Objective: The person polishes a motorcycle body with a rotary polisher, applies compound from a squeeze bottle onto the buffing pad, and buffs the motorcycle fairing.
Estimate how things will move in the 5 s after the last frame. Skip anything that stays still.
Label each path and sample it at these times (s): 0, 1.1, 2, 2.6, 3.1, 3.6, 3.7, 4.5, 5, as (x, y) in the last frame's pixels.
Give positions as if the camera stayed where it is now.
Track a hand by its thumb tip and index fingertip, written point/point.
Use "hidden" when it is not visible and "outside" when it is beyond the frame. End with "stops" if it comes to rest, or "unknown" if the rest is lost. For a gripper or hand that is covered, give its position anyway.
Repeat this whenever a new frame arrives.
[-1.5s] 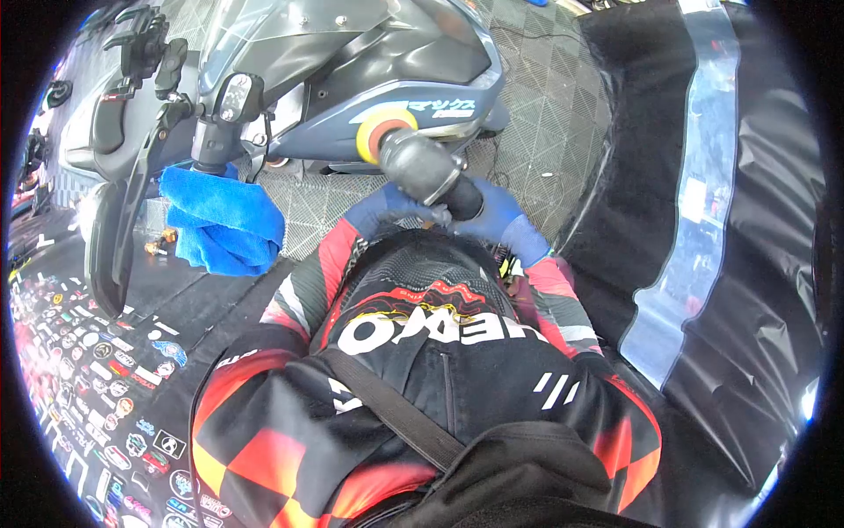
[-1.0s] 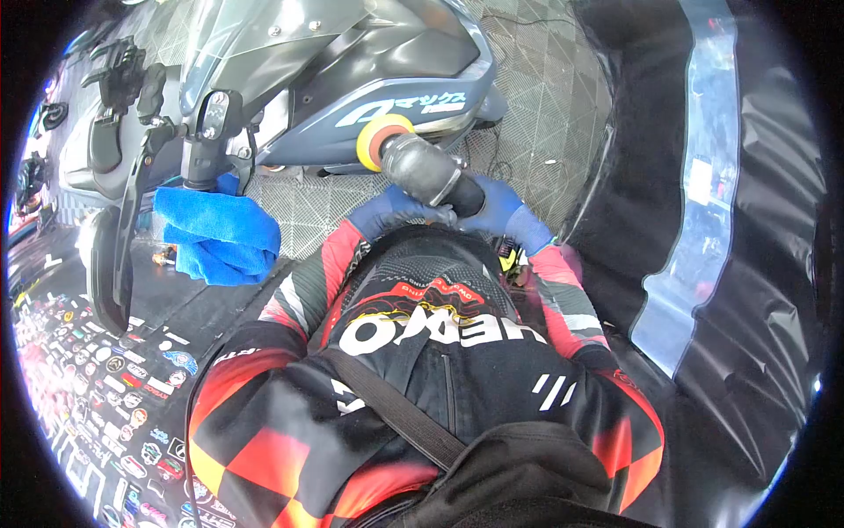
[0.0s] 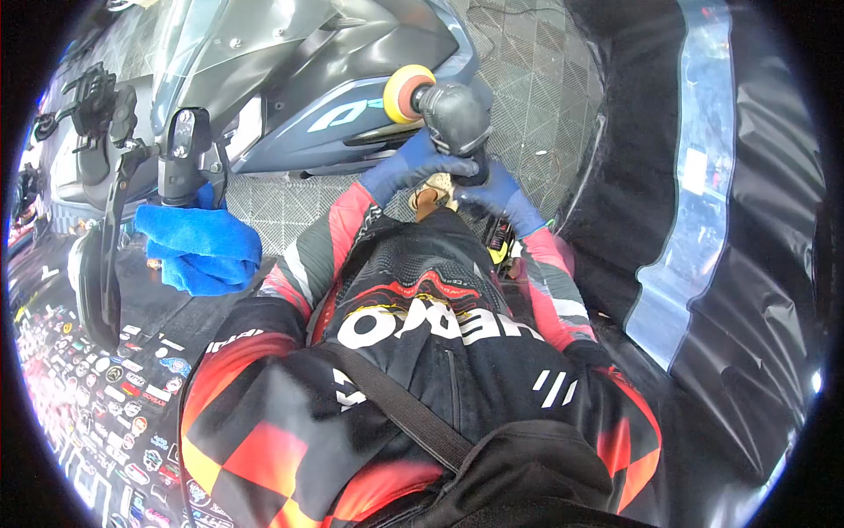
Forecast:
black rotary polisher with yellow pad: (458, 128) (497, 120) (516, 100) (401, 172) (317, 206) (388, 203) (369, 196) (420, 152) (303, 193)
left hand: (473, 170)/(479, 137) (519, 149)/(518, 127) (538, 98)/(526, 92) (405, 212)/(415, 175) (323, 253)/(335, 216) (397, 223)/(406, 203) (379, 228)/(390, 200) (430, 173)/(442, 151) (297, 227)/(331, 182)
right hand: (456, 194)/(456, 166) (500, 173)/(494, 153) (511, 129)/(497, 127) (380, 235)/(383, 218) (332, 256)/(358, 206) (383, 255)/(387, 231) (370, 259)/(374, 228) (396, 203)/(404, 190) (314, 254)/(341, 204)

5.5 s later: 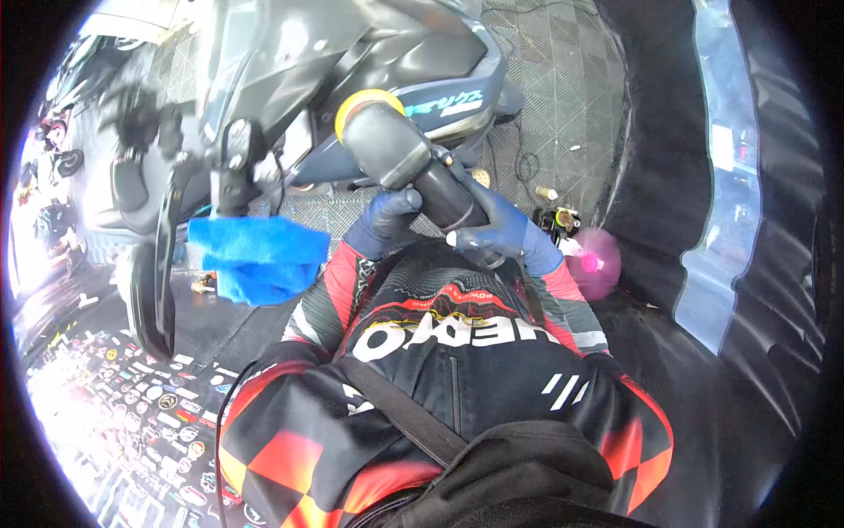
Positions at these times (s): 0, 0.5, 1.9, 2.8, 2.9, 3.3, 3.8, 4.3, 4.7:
black rotary polisher with yellow pad: (415, 169) (547, 125) (430, 158) (499, 140) (522, 130) (555, 87) (508, 149) (350, 221) (398, 191)
left hand: (417, 194)/(444, 152) (563, 125)/(562, 127) (416, 174)/(456, 153) (528, 171)/(526, 145) (547, 153)/(543, 135) (570, 82)/(561, 87) (527, 170)/(525, 156) (358, 257)/(373, 208) (394, 217)/(416, 179)
right hand: (453, 237)/(447, 179) (563, 171)/(534, 165) (446, 237)/(452, 195) (520, 200)/(505, 171) (533, 185)/(519, 163) (567, 109)/(543, 122) (504, 207)/(485, 193) (396, 269)/(402, 221) (419, 258)/(426, 215)

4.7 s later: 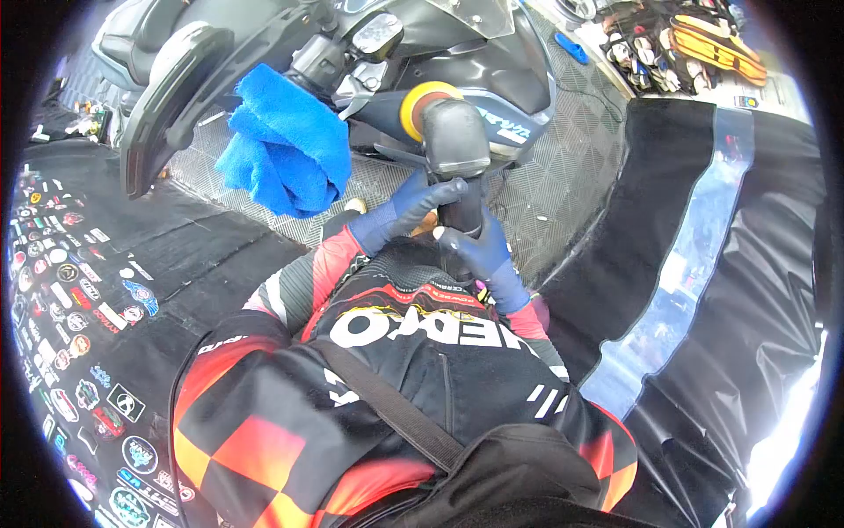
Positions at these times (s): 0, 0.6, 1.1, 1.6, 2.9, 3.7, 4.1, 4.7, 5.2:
black rotary polisher with yellow pad: (456, 164) (470, 184) (422, 162) (424, 181) (351, 181) (518, 199) (530, 215) (362, 201) (435, 232)
blue microfiber cloth: (285, 145) (285, 145) (281, 140) (241, 116) (231, 112) stops
motorcycle handlebar with lever and mirror: (318, 62) (318, 62) (297, 64) (262, 66) stops
left hand: (460, 180)/(473, 164) (381, 156)/(377, 123) (251, 96)/(243, 90) (226, 76)/(224, 64) (339, 196)/(363, 167) (529, 230)/(529, 205) (545, 229)/(535, 225) (358, 231)/(390, 206) (431, 252)/(443, 240)
right hand: (442, 230)/(453, 199) (488, 223)/(464, 192) (433, 194)/(417, 176) (429, 203)/(415, 198) (358, 218)/(379, 174) (517, 236)/(494, 208) (537, 234)/(497, 218) (352, 235)/(362, 197) (427, 253)/(413, 229)

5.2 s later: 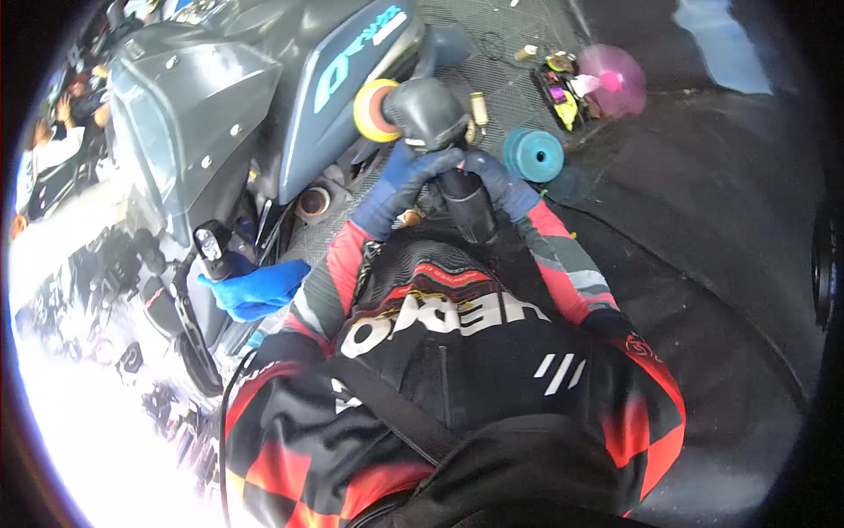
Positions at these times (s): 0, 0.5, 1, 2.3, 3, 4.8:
black rotary polisher with yellow pad: (440, 139) (354, 225) (451, 131) (375, 207) (407, 176) (373, 206)
left hand: (457, 157)/(456, 133) (384, 264)/(388, 221) (477, 152)/(471, 124) (393, 248)/(398, 195) (421, 220)/(420, 169) (386, 259)/(396, 205)
right hand: (458, 159)/(432, 158) (384, 255)/(365, 217) (468, 145)/(444, 143) (397, 238)/(374, 211) (415, 220)/(391, 188) (390, 246)/(379, 207)

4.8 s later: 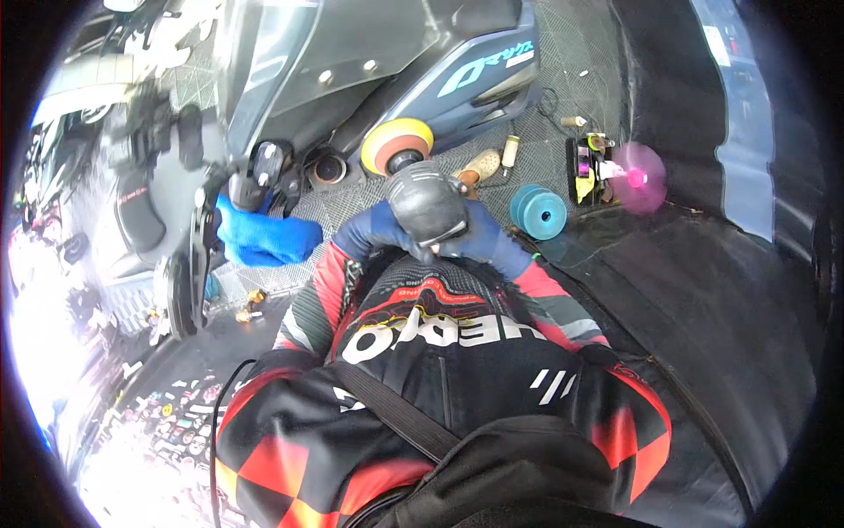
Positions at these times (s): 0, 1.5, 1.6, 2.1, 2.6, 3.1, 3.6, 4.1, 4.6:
black rotary polisher with yellow pad: (429, 205) (479, 161) (451, 179) (496, 147) (583, 38) (584, 43) (579, 64) outside outside
left hand: (419, 257)/(448, 213) (498, 203)/(487, 136) (467, 213)/(453, 140) (502, 145)/(492, 110) (608, 39)/(590, 30) (612, 40)/(593, 33) (617, 81)/(594, 55) outside outside
right hand: (433, 248)/(431, 207) (493, 195)/(467, 154) (464, 210)/(444, 168) (544, 174)/(505, 119) (591, 45)/(568, 51) (591, 50)/(567, 62) (607, 79)/(571, 68) outside outside

